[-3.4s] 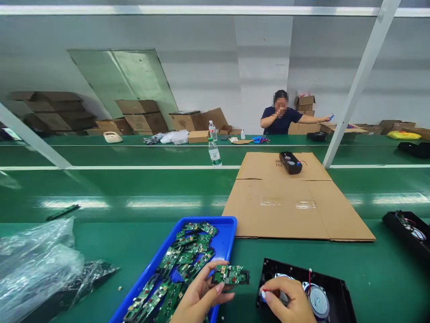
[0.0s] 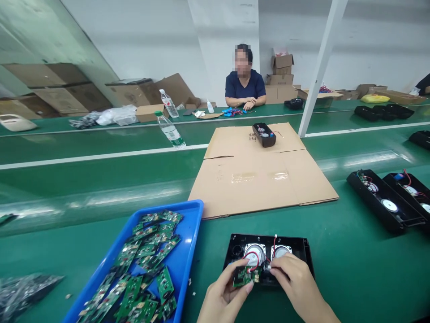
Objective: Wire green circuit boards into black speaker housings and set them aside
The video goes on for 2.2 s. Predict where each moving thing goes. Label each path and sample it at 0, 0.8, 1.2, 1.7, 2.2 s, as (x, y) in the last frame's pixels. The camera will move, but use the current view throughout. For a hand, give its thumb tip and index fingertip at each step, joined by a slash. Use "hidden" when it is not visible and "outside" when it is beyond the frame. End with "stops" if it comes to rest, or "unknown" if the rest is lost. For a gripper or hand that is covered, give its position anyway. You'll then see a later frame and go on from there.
green circuit board: hidden (242, 278) (243, 280) (240, 270) (248, 269)
right hand: (273, 265)/(270, 273) (262, 266)/(255, 267) (260, 265)/(254, 269) (272, 251)/(272, 245) (264, 267)/(257, 274)

